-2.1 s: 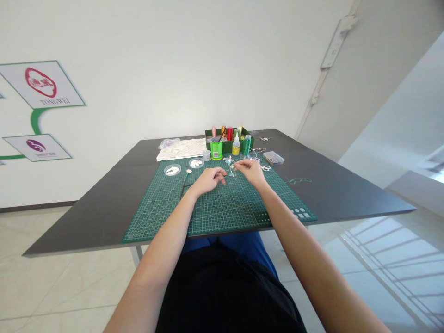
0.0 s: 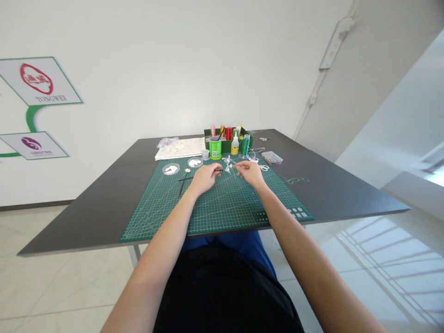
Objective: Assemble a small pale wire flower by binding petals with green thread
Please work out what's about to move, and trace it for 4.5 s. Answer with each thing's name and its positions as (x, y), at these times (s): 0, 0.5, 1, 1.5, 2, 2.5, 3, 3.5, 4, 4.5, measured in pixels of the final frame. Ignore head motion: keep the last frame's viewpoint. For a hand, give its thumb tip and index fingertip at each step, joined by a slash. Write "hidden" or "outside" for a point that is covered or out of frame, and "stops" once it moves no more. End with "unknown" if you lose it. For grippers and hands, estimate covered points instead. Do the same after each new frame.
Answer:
length of green thread: (234, 170) (236, 169) (238, 175) (239, 174) (241, 167) (251, 167) (252, 165) (233, 175) (233, 177) (239, 170)
right hand: (235, 167)/(234, 168) (236, 168)/(234, 168) (236, 173)/(247, 178) (238, 171)/(245, 177) (249, 171)/(244, 166) (254, 166)/(250, 167) (256, 165)/(251, 162) (231, 177)/(229, 165) (235, 175)/(233, 177) (240, 171)/(238, 168)

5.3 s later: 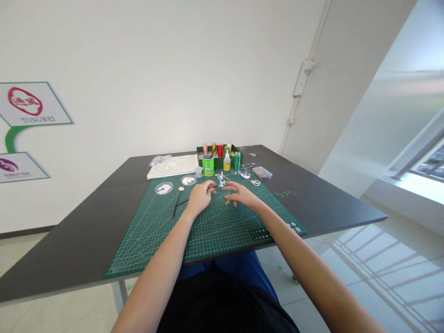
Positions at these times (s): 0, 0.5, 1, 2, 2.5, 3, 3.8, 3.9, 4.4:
length of green thread: (224, 191) (224, 195) (223, 196) (238, 188) (238, 185) (231, 183) (253, 187) (258, 184) (264, 188)
right hand: (225, 197)/(223, 182) (222, 195)/(221, 187) (224, 195)/(223, 195) (242, 187)/(237, 186) (241, 185)/(238, 182) (233, 184)/(229, 181) (257, 180)/(256, 177) (261, 179)/(262, 175) (266, 189)/(263, 189)

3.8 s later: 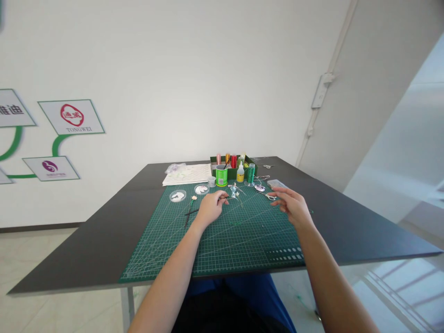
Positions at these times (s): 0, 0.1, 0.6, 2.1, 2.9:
length of green thread: (269, 201) (275, 198) (281, 202) (238, 205) (239, 204)
right hand: (274, 194)/(273, 191) (279, 193)/(280, 189) (283, 205)/(280, 204) (236, 206)/(236, 204) (240, 203)/(239, 204)

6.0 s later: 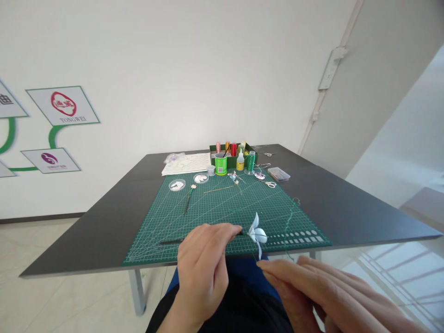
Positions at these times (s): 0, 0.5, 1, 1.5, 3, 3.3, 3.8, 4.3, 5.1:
pale blue flower on a black stick: (242, 234) (236, 219) (234, 210) (232, 206) (245, 221) (250, 225) (251, 225) (238, 215) (229, 210)
length of green thread: hidden hidden (258, 238) (251, 235) (251, 206) (242, 192) (239, 195) (246, 223) (247, 223)
left hand: (221, 239)/(241, 232) (228, 224)/(236, 219) (232, 215)/(237, 209) (227, 209)/(235, 203) (238, 223)/(246, 224) (239, 227)/(250, 227) (242, 227)/(250, 227) (233, 219)/(241, 213) (226, 211)/(233, 210)

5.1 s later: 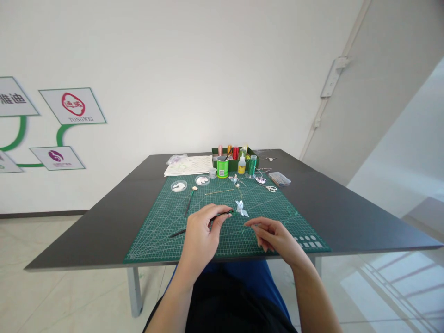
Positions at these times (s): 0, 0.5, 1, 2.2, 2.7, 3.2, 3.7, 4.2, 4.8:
pale blue flower on a black stick: (230, 212) (231, 201) (237, 197) (228, 173) (227, 181) (228, 184) (230, 191) (236, 198) (237, 199)
length of green thread: (247, 226) (277, 218) (256, 206) (235, 184) (232, 192) (231, 194) (237, 193) (239, 186) (241, 184)
left hand: (227, 213)/(234, 212) (226, 201)/(232, 201) (232, 199)/(239, 199) (225, 177)/(229, 173) (223, 184)/(228, 181) (225, 188)/(229, 186) (228, 192)/(232, 192) (233, 200)/(237, 200) (234, 200)/(238, 200)
right hand: (251, 226)/(244, 226) (284, 193)/(282, 190) (257, 206)/(253, 197) (235, 183)/(228, 182) (234, 193)/(227, 190) (235, 196)/(227, 195) (239, 192)/(232, 193) (244, 184)/(238, 185) (246, 181)/(241, 180)

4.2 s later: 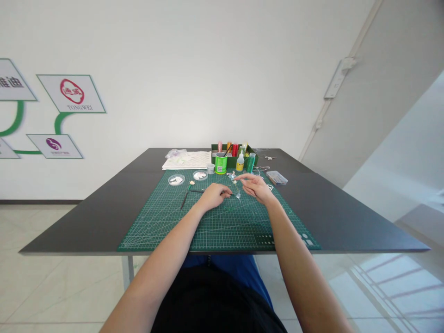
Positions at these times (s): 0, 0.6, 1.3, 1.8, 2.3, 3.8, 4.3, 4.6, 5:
pale blue flower on a black stick: (232, 194) (233, 195) (230, 193) (235, 200) (237, 198) (224, 175) (202, 166) (195, 163) (191, 162)
length of green thread: (236, 182) (237, 181) (238, 183) (237, 180) (238, 181) (232, 185) (242, 181) (264, 186) (291, 190)
left hand: (229, 195)/(233, 196) (230, 196)/(233, 196) (226, 194)/(231, 194) (231, 201)/(236, 202) (234, 199)/(237, 200) (223, 180)/(225, 177) (205, 168)/(204, 164) (198, 166)/(196, 162) (196, 165)/(193, 161)
right hand: (240, 180)/(234, 181) (242, 177)/(238, 176) (244, 181)/(239, 181) (243, 177)/(237, 176) (240, 178)/(236, 178) (235, 185)/(232, 184) (242, 180)/(242, 180) (264, 184)/(264, 186) (291, 188)/(292, 191)

